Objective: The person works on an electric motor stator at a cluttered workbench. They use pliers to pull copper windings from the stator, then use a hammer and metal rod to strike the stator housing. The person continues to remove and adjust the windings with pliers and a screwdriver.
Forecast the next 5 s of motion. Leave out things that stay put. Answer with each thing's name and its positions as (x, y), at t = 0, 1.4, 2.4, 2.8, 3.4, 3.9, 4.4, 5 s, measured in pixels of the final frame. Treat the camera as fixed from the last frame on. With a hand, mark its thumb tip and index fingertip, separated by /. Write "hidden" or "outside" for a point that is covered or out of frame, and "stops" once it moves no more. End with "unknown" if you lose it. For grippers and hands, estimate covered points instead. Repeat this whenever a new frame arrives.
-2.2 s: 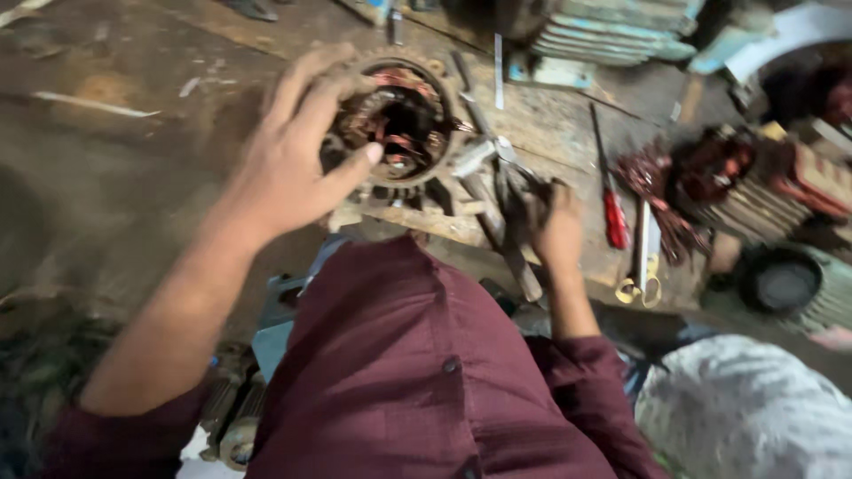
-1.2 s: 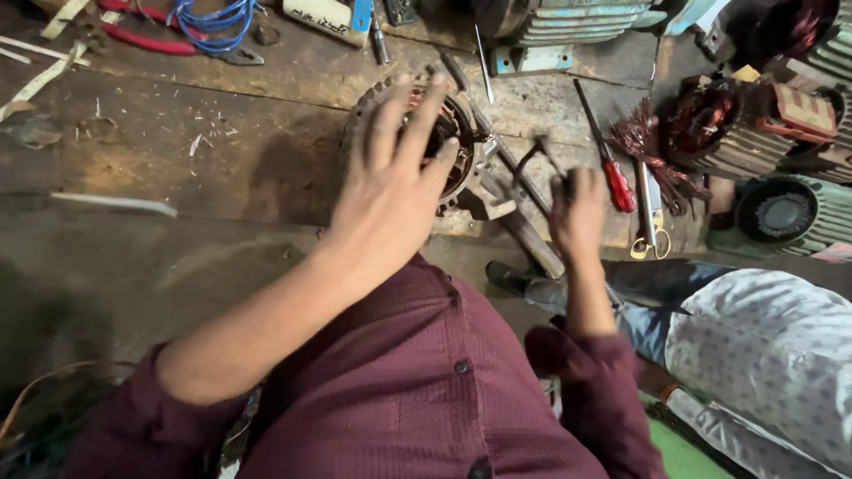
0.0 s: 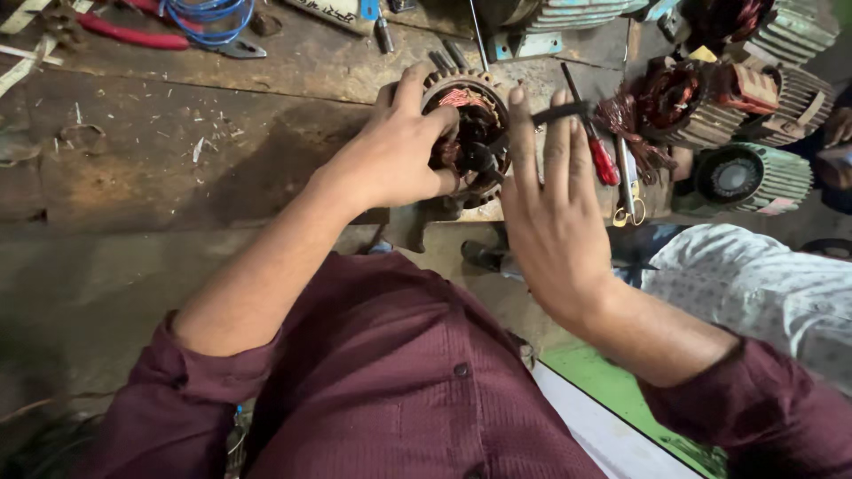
black-handled cutting pliers: (513, 144) (516, 151) (517, 150) (516, 140) (502, 138) (513, 136) (561, 122) (558, 164)
left hand: (450, 184)/(451, 121) (448, 180)/(447, 123) (449, 175)/(450, 127) (450, 182)/(457, 132) (451, 182)/(451, 117) (450, 181)/(452, 126) (460, 173)/(454, 151) (452, 180)/(445, 156)
right hand: (521, 194)/(537, 166) (567, 131)/(570, 93) (567, 154)/(566, 137) (536, 169)/(557, 141) (516, 156)/(559, 122) (525, 147)/(573, 119) (610, 126)/(592, 55) (556, 195)/(547, 190)

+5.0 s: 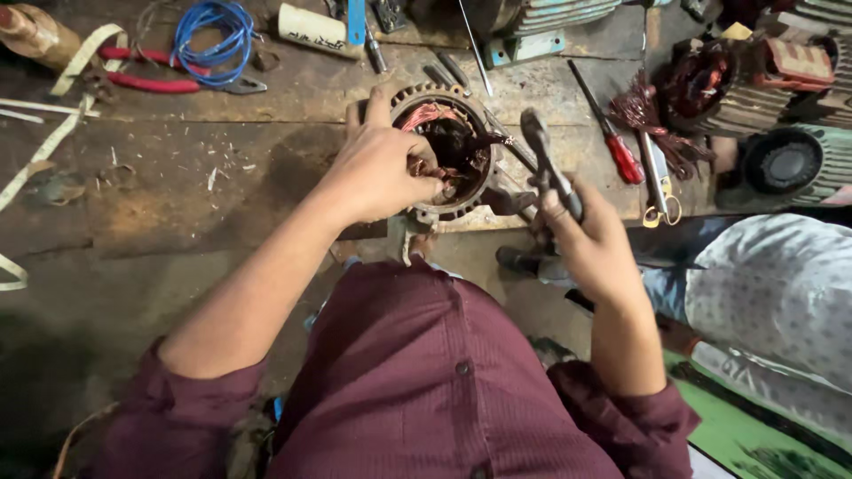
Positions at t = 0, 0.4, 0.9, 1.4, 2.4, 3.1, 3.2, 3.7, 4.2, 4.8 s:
motor stator with copper windings: (439, 150) (437, 151) (438, 148) (438, 146) (445, 145) (449, 145) (448, 145) (436, 151) (435, 163) (388, 179)
black-handled cutting pliers: (550, 166) (533, 203) (521, 207) (478, 183) (483, 173) (461, 176) (464, 173) (476, 185) (651, 173) (585, 167)
left hand: (440, 191)/(433, 167) (439, 170)/(421, 156) (444, 169)/(432, 158) (440, 178)/(448, 163) (443, 171)/(443, 136) (445, 173)/(435, 107) (443, 175)/(435, 110) (438, 199)/(430, 131) (376, 216)/(441, 156) (443, 231)/(388, 195)
right hand: (549, 198)/(543, 193) (525, 226)/(543, 201) (535, 230)/(566, 226) (527, 206)/(504, 153) (525, 196)/(521, 150) (512, 151)/(495, 111) (518, 142)/(516, 115) (544, 197)/(525, 164) (636, 242)/(684, 237) (564, 189)/(579, 186)

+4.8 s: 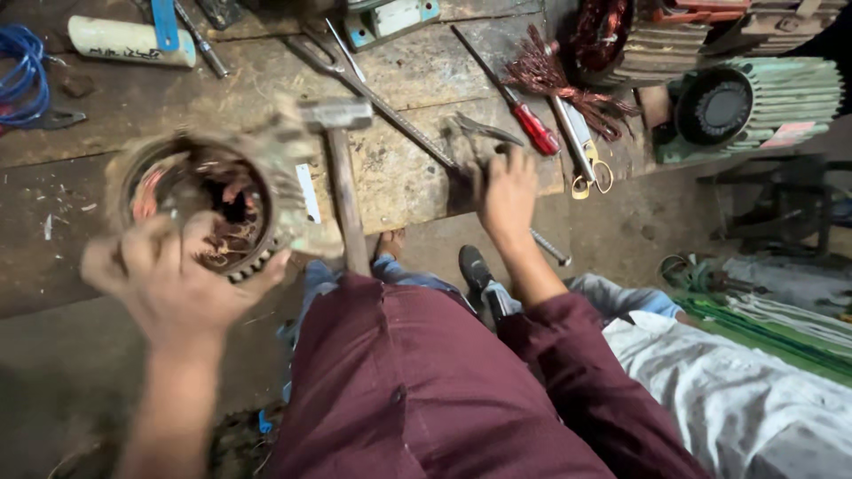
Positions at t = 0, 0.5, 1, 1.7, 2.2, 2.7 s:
motor stator with copper windings: (206, 204) (212, 208) (240, 199) (258, 212) (290, 208) (288, 221)
black-handled cutting pliers: (485, 144) (466, 132) stops
red-handled screwdriver: (513, 101) (513, 101) (501, 86) (520, 185) (377, 321) (383, 268)
left hand: (294, 252)/(216, 221) (246, 275)/(190, 222) (338, 200)/(285, 226) (308, 177)/(205, 105) (330, 161)/(266, 111) (330, 178)/(271, 118)
right hand: (476, 169)/(494, 163) (497, 138)/(507, 118) (519, 116)/(535, 95) (532, 209)/(533, 178) (478, 371)/(453, 306) (449, 274)/(450, 262)

